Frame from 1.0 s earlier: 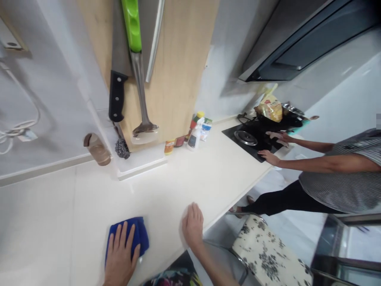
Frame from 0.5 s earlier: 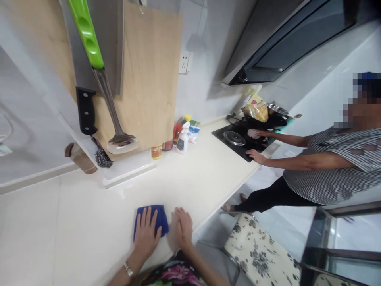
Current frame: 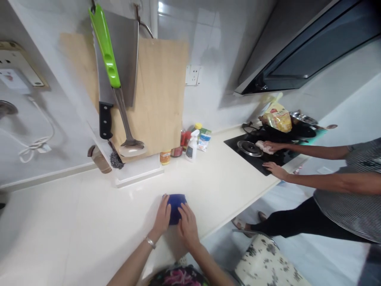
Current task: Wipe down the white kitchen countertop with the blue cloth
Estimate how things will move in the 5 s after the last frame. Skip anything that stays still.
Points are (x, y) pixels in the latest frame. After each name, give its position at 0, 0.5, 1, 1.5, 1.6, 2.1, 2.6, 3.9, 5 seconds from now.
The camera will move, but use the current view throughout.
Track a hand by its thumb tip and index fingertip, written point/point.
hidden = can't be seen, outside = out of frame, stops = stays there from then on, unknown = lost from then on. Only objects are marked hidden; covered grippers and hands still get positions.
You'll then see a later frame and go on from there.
blue cloth: (175, 209) (176, 208) (221, 208) (236, 188) (235, 183) (226, 168) (210, 170) (244, 199) (208, 170)
left hand: (168, 205)/(169, 196) (120, 216)/(113, 209) (122, 215)/(115, 208) (123, 214)/(116, 206) (123, 214)/(116, 205) (122, 215)/(114, 206) (122, 214)/(114, 208) (126, 212)/(115, 207) (128, 208)/(116, 206)
right hand: (182, 220)/(179, 207) (166, 216)/(166, 201) (212, 211)/(210, 199) (228, 188)/(230, 179) (227, 181)/(230, 174) (215, 164)/(223, 161) (200, 171)/(204, 163) (235, 201)/(237, 190) (200, 174)/(201, 165)

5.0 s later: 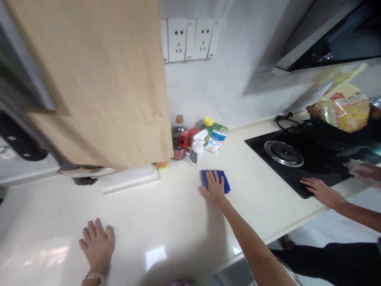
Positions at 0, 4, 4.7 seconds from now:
blue cloth: (215, 182) (117, 219) (130, 250)
left hand: (108, 227)/(97, 221) (22, 269)/(17, 257) (22, 271)/(17, 259)
right hand: (204, 186)/(207, 173) (94, 235)/(98, 217) (115, 270)/(105, 255)

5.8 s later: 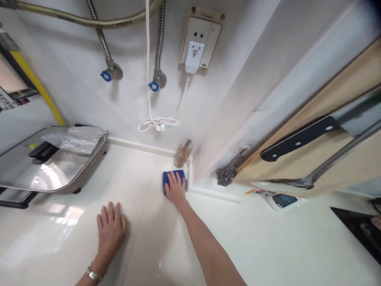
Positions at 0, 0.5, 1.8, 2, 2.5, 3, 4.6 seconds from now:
blue cloth: (174, 182) (186, 208) (186, 206) (175, 214) (176, 224) (178, 221) (174, 175)
left hand: (122, 218)/(118, 205) (122, 217)/(117, 205) (123, 218)/(118, 204) (123, 218)/(118, 204) (140, 219)/(142, 209) (186, 237)/(184, 215) (181, 182)/(181, 172)
right hand: (167, 184)/(168, 174) (180, 215)/(178, 201) (176, 211)/(180, 197) (161, 223)/(165, 206) outside/(225, 270) outside/(234, 284) unknown

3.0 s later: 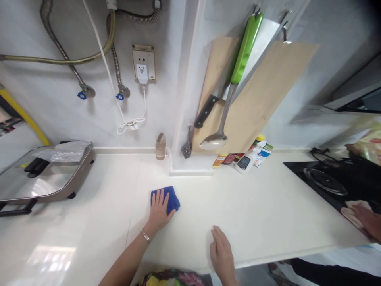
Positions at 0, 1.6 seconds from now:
blue cloth: (165, 201) (157, 168)
left hand: (172, 210)/(168, 194) (163, 172)/(163, 164)

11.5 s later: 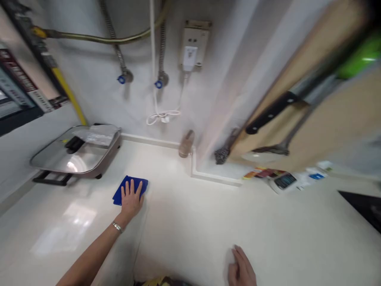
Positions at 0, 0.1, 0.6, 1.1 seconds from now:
blue cloth: (130, 191) (147, 189) (218, 227) (219, 225)
left hand: (141, 194)/(141, 182) (156, 195)/(157, 184) (227, 258)/(238, 236) (183, 194)/(182, 183)
right hand: (233, 265)/(232, 251) (234, 263)/(234, 250) (240, 265)/(238, 249) (229, 234)/(232, 221)

